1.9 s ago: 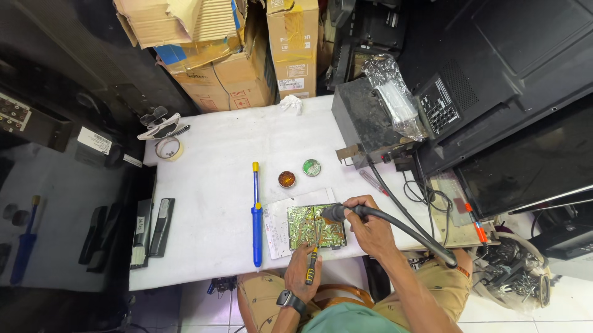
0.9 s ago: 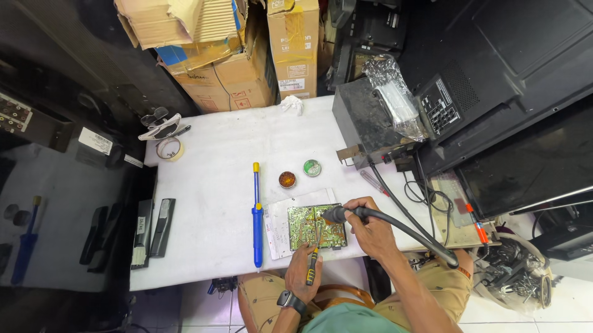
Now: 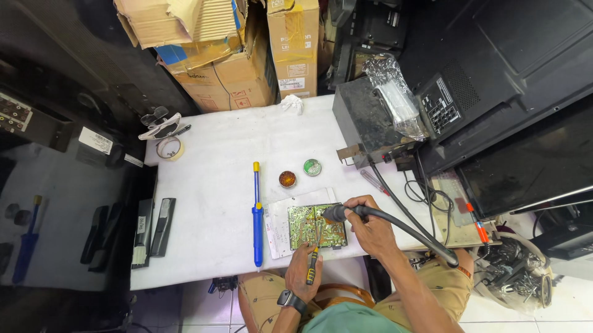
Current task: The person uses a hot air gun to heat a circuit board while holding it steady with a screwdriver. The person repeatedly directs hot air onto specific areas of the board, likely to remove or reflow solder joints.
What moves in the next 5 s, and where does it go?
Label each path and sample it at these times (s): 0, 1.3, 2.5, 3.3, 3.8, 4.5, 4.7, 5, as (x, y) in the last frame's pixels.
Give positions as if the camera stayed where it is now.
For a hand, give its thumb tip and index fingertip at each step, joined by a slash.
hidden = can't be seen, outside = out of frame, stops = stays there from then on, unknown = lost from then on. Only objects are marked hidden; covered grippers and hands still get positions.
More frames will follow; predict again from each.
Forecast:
black and yellow screwdriver: (313, 260) (313, 259) (313, 260) (312, 258) (291, 239) (295, 243) (298, 245) (291, 239)
left hand: (319, 258)/(314, 247) (319, 258)/(314, 245) (319, 258)/(314, 245) (318, 257)/(313, 247) (303, 235)/(301, 234) (304, 244)/(305, 234) (305, 247)/(305, 236) (299, 239)/(296, 228)

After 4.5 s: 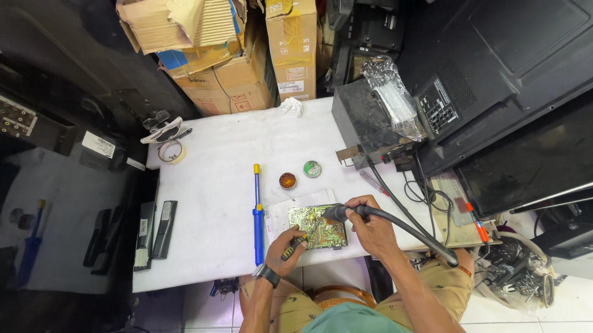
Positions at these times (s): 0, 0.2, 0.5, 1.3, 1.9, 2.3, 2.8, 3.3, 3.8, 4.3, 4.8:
black and yellow screwdriver: (295, 244) (298, 246) (291, 239) (285, 233) (296, 246) (302, 248) (308, 252) (309, 255) (302, 251) stops
left hand: (304, 245)/(305, 235) (305, 247)/(305, 236) (299, 239)/(296, 229) (295, 223)/(298, 235) (305, 245)/(303, 236) (309, 247)/(307, 239) (314, 250)/(313, 241) (315, 249)/(312, 245) (307, 248)/(307, 240) (306, 245)/(306, 234) (307, 246)/(307, 234)

